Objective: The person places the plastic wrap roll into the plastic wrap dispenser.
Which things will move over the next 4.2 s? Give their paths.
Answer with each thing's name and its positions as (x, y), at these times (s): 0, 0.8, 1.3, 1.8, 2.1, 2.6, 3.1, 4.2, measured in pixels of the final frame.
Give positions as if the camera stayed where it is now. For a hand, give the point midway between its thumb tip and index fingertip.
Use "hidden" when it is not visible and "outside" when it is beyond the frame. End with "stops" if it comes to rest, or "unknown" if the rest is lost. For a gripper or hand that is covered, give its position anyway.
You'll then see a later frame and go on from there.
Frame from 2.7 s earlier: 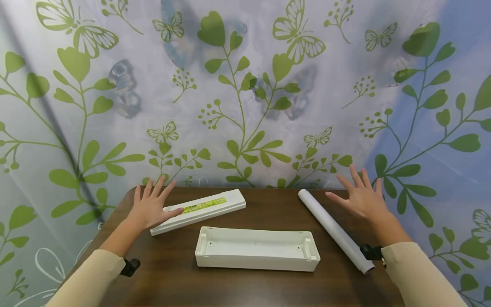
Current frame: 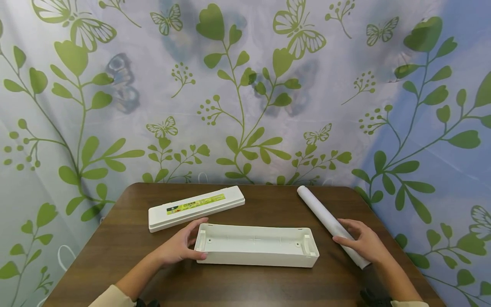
white plastic wrap roll: (331, 224) (331, 225) (331, 224) (330, 224) (330, 224) (329, 224) (327, 221) (314, 216)
right hand: (341, 229) (344, 235) (344, 235) (342, 233) (342, 233) (342, 233) (342, 231) (331, 224)

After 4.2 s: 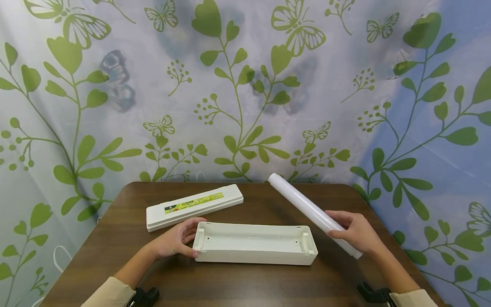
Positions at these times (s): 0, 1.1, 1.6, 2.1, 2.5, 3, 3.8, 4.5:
white plastic wrap roll: (313, 214) (292, 210) (284, 213) (275, 215) (270, 218) (263, 226) (257, 233) (255, 239)
right hand: (330, 223) (311, 220) (305, 222) (298, 222) (293, 224) (288, 229) (283, 236) (280, 241)

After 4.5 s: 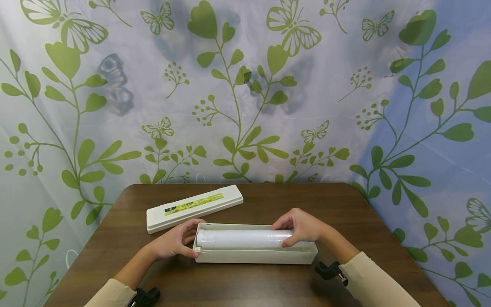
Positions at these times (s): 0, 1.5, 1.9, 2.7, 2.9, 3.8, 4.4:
right hand: (279, 240) (280, 242) (280, 243) (286, 238) (289, 233) (310, 225) (316, 232)

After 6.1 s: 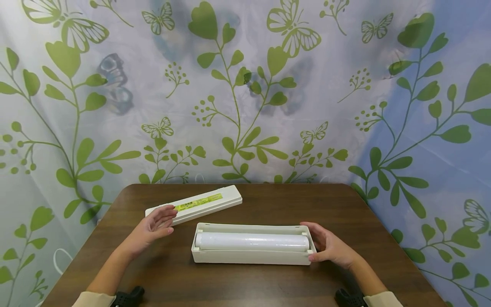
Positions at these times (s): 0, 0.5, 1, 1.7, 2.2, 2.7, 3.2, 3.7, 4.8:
left hand: (175, 219) (162, 215) (154, 213) (154, 216) (154, 220) (156, 220) stops

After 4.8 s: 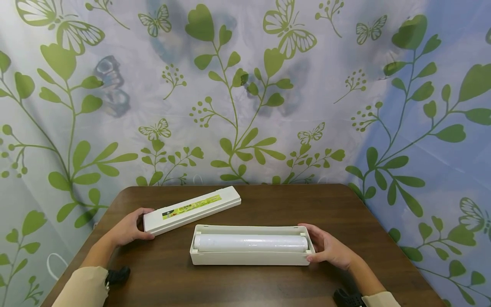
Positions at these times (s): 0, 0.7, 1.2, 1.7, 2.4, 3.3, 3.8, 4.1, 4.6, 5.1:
white dispenser lid with yellow-green label: (193, 209) (193, 209) (194, 209) (195, 209) (198, 210) (200, 204) (206, 200) (212, 199) (219, 200) (221, 200)
left hand: (157, 224) (157, 224) (159, 223) (162, 223) (164, 223) (164, 218) (166, 215) (170, 214) (177, 214) (178, 214)

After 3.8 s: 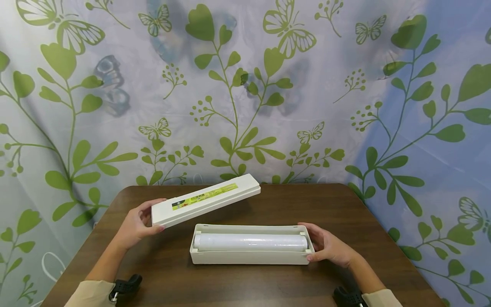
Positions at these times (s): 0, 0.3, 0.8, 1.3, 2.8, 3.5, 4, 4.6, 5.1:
white dispenser lid with yellow-green label: (206, 200) (212, 199) (219, 200) (221, 199) (234, 204) (241, 208) (246, 211) (250, 217) (251, 221)
left hand: (167, 214) (170, 213) (177, 213) (179, 213) (188, 214) (195, 213) (199, 215) (203, 220) (204, 223)
right hand: (307, 241) (307, 240) (303, 225) (292, 205) (284, 194) (290, 203) (295, 208) (299, 217) (301, 221)

